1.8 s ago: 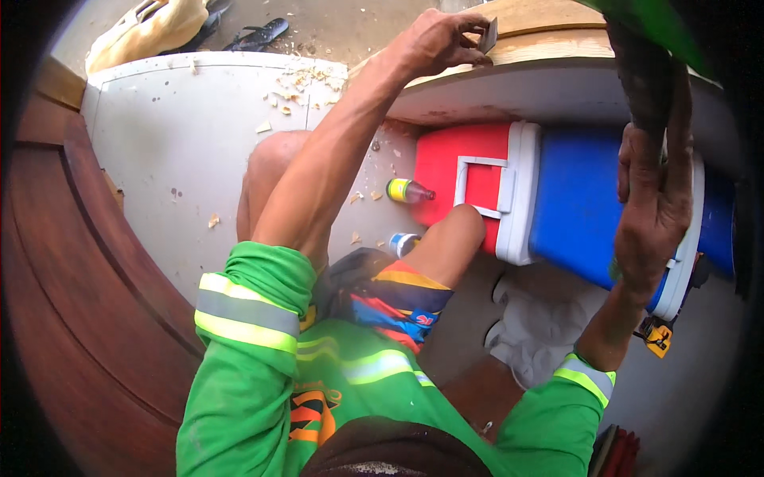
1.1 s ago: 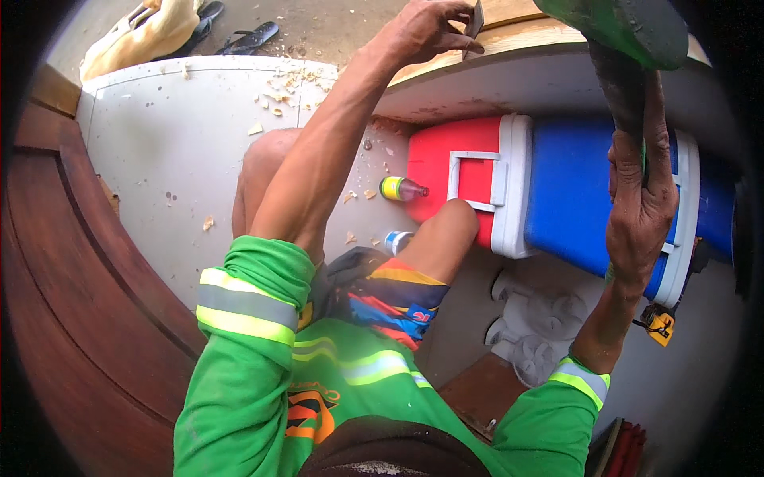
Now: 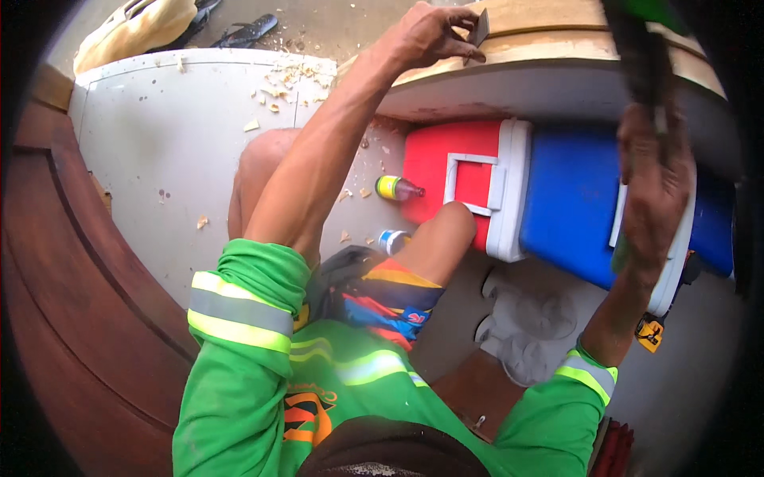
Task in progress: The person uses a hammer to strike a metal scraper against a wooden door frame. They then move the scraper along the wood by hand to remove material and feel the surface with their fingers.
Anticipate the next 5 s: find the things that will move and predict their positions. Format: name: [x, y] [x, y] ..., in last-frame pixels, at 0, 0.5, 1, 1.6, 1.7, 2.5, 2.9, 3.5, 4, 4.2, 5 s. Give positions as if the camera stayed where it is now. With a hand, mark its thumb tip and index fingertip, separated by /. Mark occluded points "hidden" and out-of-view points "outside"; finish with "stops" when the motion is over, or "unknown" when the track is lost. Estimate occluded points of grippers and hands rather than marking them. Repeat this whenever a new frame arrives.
green-handled hammer: [647, 78] [566, 84] [617, 85] [621, 89] [649, 102] [564, 102] [553, 204] [603, 162] [605, 76] [556, 59] [551, 83]
flat metal scraper blade: [479, 31] [486, 41] [480, 35] [481, 39] [487, 38] [484, 49] [443, 20] [468, 37] [473, 35] [473, 31] [473, 42]
left hand: [484, 59]/[481, 27] [485, 60]/[485, 31] [473, 58]/[477, 30] [471, 59]/[479, 34] [473, 57]/[481, 33] [476, 66]/[481, 38] [454, 41]/[457, 16] [477, 56]/[474, 35] [477, 55]/[477, 30] [476, 55]/[475, 29] [481, 60]/[480, 30]
right hand: [624, 119]/[637, 73] [591, 110]/[595, 63] [598, 117]/[610, 72] [600, 116]/[596, 90] [603, 121]/[598, 95] [564, 139]/[587, 99] [550, 220]/[571, 189] [596, 187]/[627, 144] [609, 116]/[612, 54] [589, 108]/[582, 49] [577, 115]/[582, 68]

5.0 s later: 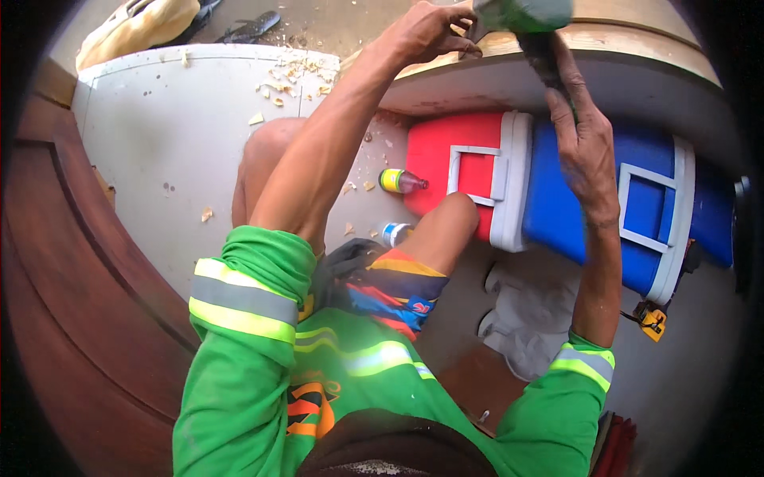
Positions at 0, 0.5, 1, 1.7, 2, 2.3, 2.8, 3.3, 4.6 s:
green-handled hammer: [547, 69] [631, 89] [597, 62] [665, 64] [622, 48] [576, 51] [678, 103] [555, 66] [586, 77]
flat metal scraper blade: [470, 32] [475, 29] [477, 27] [485, 26] [468, 25] [469, 26] [493, 26] [484, 34] [475, 31]
right hand: [573, 100]/[577, 55] [626, 119]/[642, 74] [595, 91]/[599, 42] [622, 97]/[620, 59] [606, 86]/[608, 46] [586, 75]/[585, 34] [644, 103]/[631, 75] [585, 85]/[583, 53] [577, 105]/[595, 53]

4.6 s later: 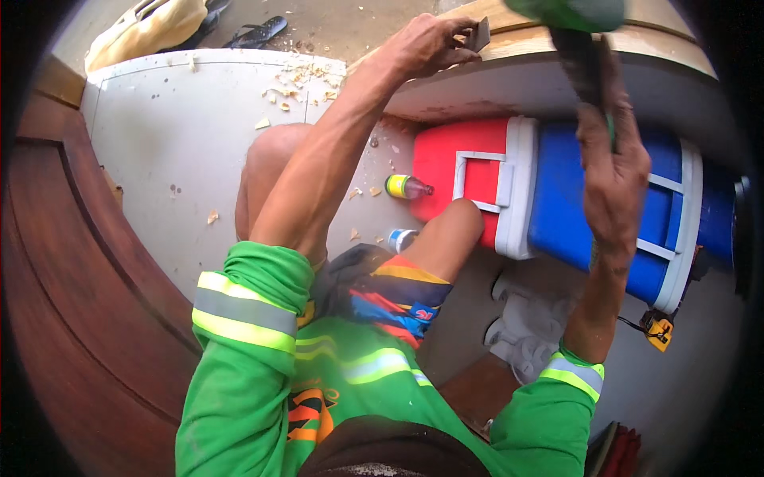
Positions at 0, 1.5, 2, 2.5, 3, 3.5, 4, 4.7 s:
green-handled hammer: [587, 78] [606, 115] [559, 86] [583, 82] [598, 95] [556, 156] [432, 275] [423, 255]
flat metal scraper blade: [479, 36] [473, 38] [468, 39] [470, 38] [465, 40] [424, 26] [378, 87] [334, 157]
left hand: [476, 57]/[474, 28] [472, 56]/[473, 32] [472, 58]/[469, 37] [467, 56]/[460, 34] [459, 60]/[458, 37] [438, 34]/[433, 14] [425, 80]/[447, 46] [346, 157]/[342, 153]
right hand: [579, 107]/[595, 53] [589, 128]/[609, 87] [563, 107]/[579, 60] [566, 105]/[574, 59] [562, 105]/[576, 66] [528, 183]/[547, 151] [418, 291]/[428, 267] [408, 274]/[410, 248]

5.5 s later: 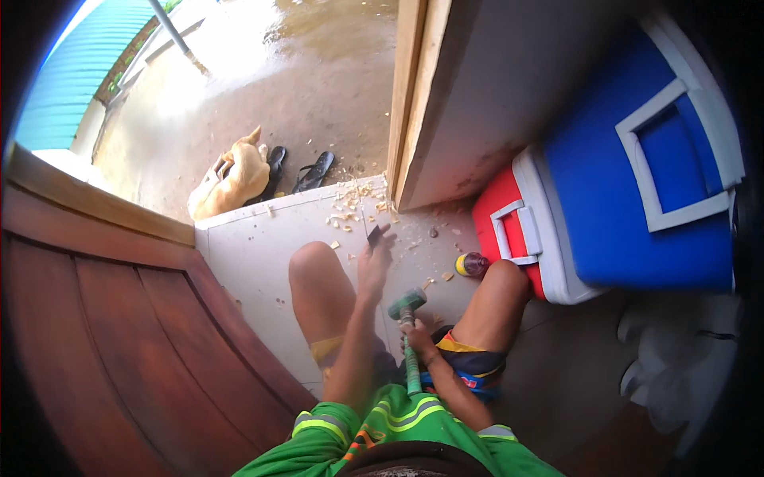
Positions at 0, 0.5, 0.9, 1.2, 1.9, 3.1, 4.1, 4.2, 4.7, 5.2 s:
green-handled hammer: [408, 330] [416, 336] [418, 338] [413, 334] [386, 322] stops
flat metal scraper blade: [375, 237] [369, 150] [374, 164] [379, 169] [403, 212] [413, 182] [438, 188] [440, 176] [437, 204] [429, 191]
left hand: [380, 236]/[387, 228] [356, 143]/[363, 129] [374, 158]/[361, 140] [377, 181]/[378, 158] [390, 228]/[377, 199] [405, 168]/[418, 180] [430, 172]/[445, 189] [429, 169]/[444, 185] [427, 191]/[445, 204] [424, 205]/[446, 222]
right hand: [402, 328]/[404, 327] [406, 328]/[409, 328] [411, 326]/[413, 328] [410, 319]/[413, 319] [407, 228]/[403, 211] [417, 179]/[398, 195] [439, 190]/[434, 197] [439, 183]/[438, 189] [435, 213]/[430, 217] [448, 161]/[427, 176]

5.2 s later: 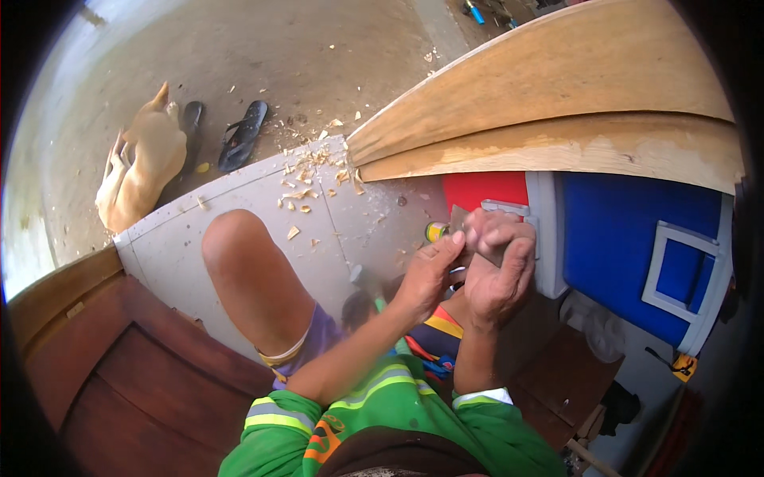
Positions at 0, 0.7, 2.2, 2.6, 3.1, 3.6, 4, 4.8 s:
flat metal scraper blade: [475, 235] [489, 190] hidden [532, 202] [504, 186] [484, 184] [540, 189] [487, 184]
left hand: [452, 233]/[472, 249] [367, 94]/[340, 127] [431, 105]/[496, 51] [416, 106]/[479, 61] [448, 99]/[446, 59] [458, 96]/[454, 62] [461, 95]/[455, 61] [465, 96]/[444, 77]
right hand: [537, 244]/[498, 244] [577, 198]/[533, 214] [590, 240]/[543, 246] [605, 246]/[554, 250] [604, 228]/[555, 234] [580, 221]/[533, 215] [633, 230]/[582, 233] [581, 245]/[525, 235]

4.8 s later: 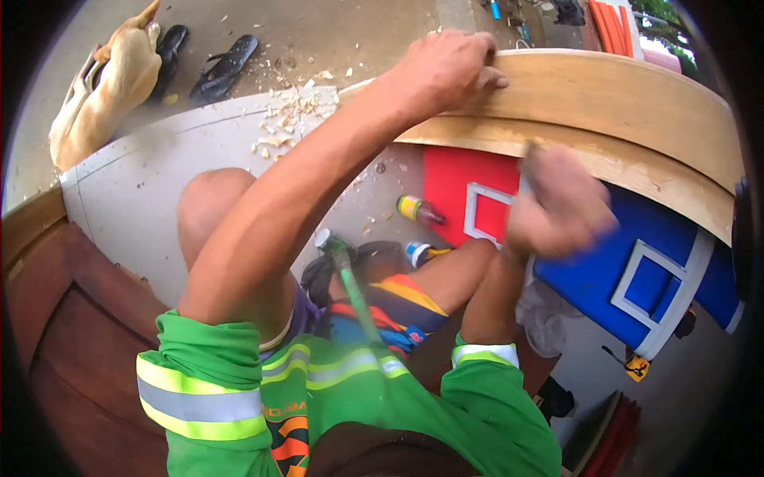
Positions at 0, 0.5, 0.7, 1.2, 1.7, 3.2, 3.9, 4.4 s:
flat metal scraper blade: [531, 166] [536, 166] [516, 160] [486, 159] [499, 157] [505, 159] [467, 153] [471, 153]
left hand: [505, 80]/[484, 57] [501, 76]/[479, 54] [509, 84]/[485, 61] [504, 86]/[477, 64] [509, 86]/[477, 62] [506, 85]/[475, 69] [495, 81]/[470, 72] [495, 71]/[475, 66]
right hand: [608, 238]/[556, 220] [570, 187]/[531, 173] [581, 199]/[532, 192] [539, 172]/[507, 177] [585, 199]/[542, 201] [556, 183]/[512, 178] [519, 164]/[490, 183] [513, 155]/[480, 167]

